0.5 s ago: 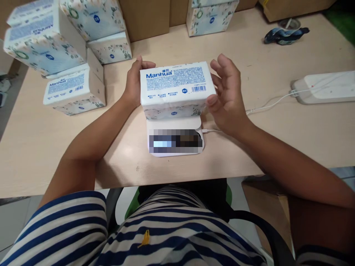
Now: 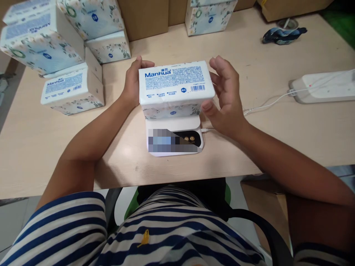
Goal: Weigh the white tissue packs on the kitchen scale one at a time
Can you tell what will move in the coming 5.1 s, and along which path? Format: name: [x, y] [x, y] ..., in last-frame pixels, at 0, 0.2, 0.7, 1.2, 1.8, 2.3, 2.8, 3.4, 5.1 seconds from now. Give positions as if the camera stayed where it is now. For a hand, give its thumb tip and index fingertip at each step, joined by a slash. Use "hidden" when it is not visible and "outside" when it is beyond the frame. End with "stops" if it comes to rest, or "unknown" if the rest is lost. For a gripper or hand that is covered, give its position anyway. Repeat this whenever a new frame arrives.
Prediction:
white Manhua tissue pack: [175, 89] [175, 89] [166, 91] [203, 45] [202, 35] [201, 35] [212, 31] stops
white Manhua tissue pack: [73, 92] [73, 92] [73, 92] [73, 92] [73, 92] [73, 92] [76, 101] [79, 99] [180, 93]
left hand: [134, 39]/[150, 68] [132, 37]/[149, 66] [135, 45]/[146, 66] [137, 44]/[148, 69] [139, 47]/[149, 70] [146, 68]/[152, 75] [152, 75]/[154, 78] [153, 76]/[155, 79] [144, 62]/[150, 73]
right hand: [182, 112]/[211, 48] [184, 112]/[208, 52] [162, 116]/[133, 71] [200, 54]/[198, 23] [203, 38]/[202, 27] [193, 41]/[191, 34] [76, 104]/[70, 92] [85, 111]/[71, 90] [182, 108]/[180, 52]

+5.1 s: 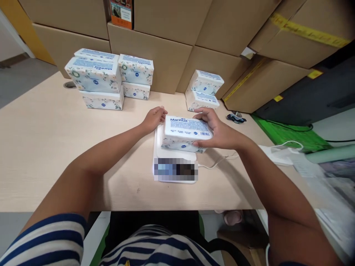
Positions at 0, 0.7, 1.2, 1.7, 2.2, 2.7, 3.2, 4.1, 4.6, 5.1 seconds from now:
white Manhua tissue pack: [187, 133] [183, 136] [184, 134] [187, 133] [187, 133] [187, 133] [187, 133] [187, 133] [187, 133] [180, 134]
left hand: [163, 106]/[166, 114] [166, 103]/[167, 115] [166, 102]/[167, 115] [165, 99]/[168, 115] [167, 98]/[170, 115] [168, 98]/[170, 115] [169, 96]/[170, 115] [174, 105]/[170, 118] [169, 106]/[169, 118] unknown
right hand: [191, 143]/[192, 110] [190, 150]/[187, 123] [189, 152]/[188, 121] [208, 164]/[229, 121] [207, 165]/[223, 122] [200, 166]/[211, 125] unknown

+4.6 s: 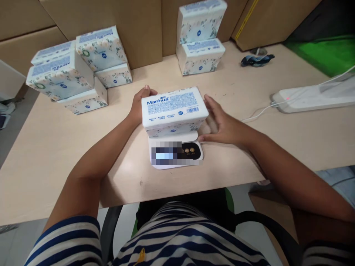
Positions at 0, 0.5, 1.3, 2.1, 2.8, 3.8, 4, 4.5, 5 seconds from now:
white Manhua tissue pack: [174, 112] [167, 116] [181, 107] [207, 31] [206, 42] [208, 36] stops
white Manhua tissue pack: [101, 49] [101, 49] [101, 49] [101, 49] [101, 49] [103, 58] [105, 58] [101, 61] [105, 55]
right hand: [198, 143]/[202, 92] [179, 139]/[182, 95] [185, 131]/[204, 92] [214, 42]/outside [219, 44]/[223, 25] [103, 33]/[112, 62] [107, 38]/[117, 61] [101, 37]/[115, 67] [114, 42]/[117, 55]

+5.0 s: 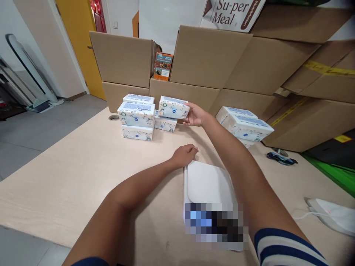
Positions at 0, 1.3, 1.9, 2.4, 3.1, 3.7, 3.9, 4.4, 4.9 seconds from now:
white Manhua tissue pack: [174, 108] [230, 169] [236, 172] stops
left hand: [197, 148]/[198, 153] [200, 134]/[210, 149] unknown
right hand: [184, 104]/[183, 111] [247, 196]/[243, 173] [275, 197]/[252, 171] [300, 199]/[268, 171] [286, 194]/[264, 169] [274, 191]/[259, 168] [271, 190]/[257, 167] stops

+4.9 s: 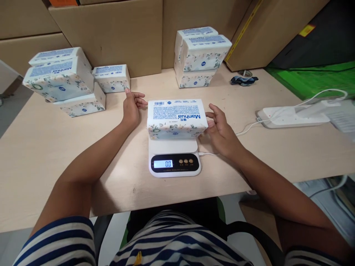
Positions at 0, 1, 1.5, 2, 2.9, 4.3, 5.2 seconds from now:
white Manhua tissue pack: [177, 119] [175, 120] [192, 135] [225, 101] [197, 88] [201, 85] [201, 85]
white Manhua tissue pack: [112, 78] [112, 78] [112, 78] [112, 78] [112, 78] [116, 89] [165, 125]
left hand: [127, 80]/[142, 97] [144, 85]/[156, 103] [149, 90]/[178, 113] [139, 70]/[163, 92] [138, 93]/[148, 97] [152, 113]/[156, 112] [150, 104]/[147, 98]
right hand: [206, 123]/[205, 104] [195, 149]/[199, 106] [182, 157]/[206, 106] [203, 124]/[263, 81] [212, 93]/[205, 86] [117, 97]/[112, 82] [178, 140]/[166, 106]

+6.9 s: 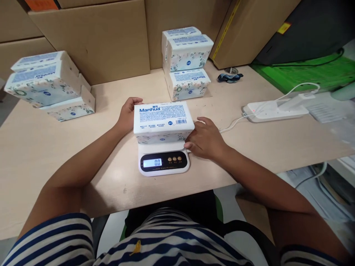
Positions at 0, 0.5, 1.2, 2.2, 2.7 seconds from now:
left hand: [143, 108]/[140, 103] [146, 111]/[141, 103] [143, 108]/[139, 102] [147, 102]/[142, 104] [144, 104]/[138, 103]
right hand: [181, 145]/[184, 139] [176, 147]/[185, 141] [183, 143]/[182, 134] [211, 112]/[208, 88] [149, 142]/[122, 104]

